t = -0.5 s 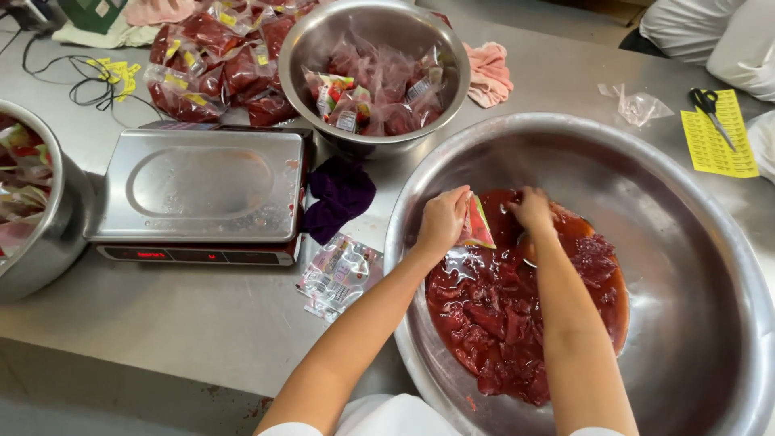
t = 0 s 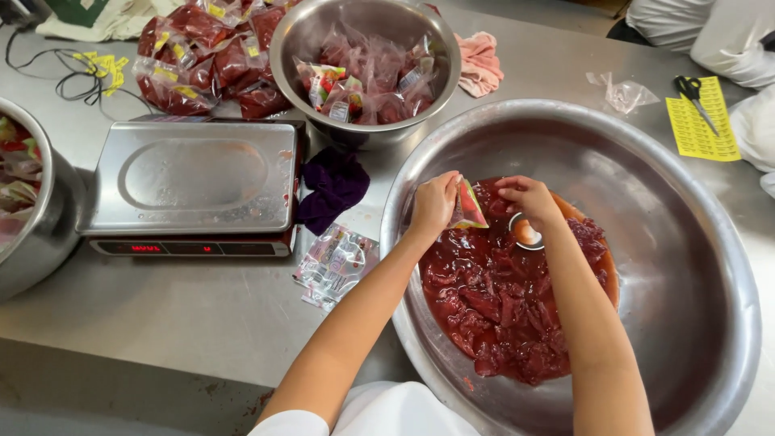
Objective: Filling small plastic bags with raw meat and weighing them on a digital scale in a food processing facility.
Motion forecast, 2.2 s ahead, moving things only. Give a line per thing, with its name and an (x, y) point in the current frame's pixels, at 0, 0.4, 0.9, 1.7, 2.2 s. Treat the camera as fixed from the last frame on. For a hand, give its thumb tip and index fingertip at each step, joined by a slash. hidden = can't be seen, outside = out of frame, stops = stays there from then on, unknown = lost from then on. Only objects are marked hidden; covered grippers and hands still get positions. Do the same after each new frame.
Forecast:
small printed plastic bag of meat: (466, 206) (468, 210) (462, 194) (215, 183) (213, 188)
left hand: (460, 177)/(460, 174) (464, 183)/(465, 181) (452, 161)/(455, 166) (250, 160)/(231, 126) (252, 161)/(228, 130)
right hand: (500, 195)/(499, 185) (514, 209)/(506, 200) (496, 191)/(487, 177) (499, 221)/(493, 219) (474, 236)/(471, 232)

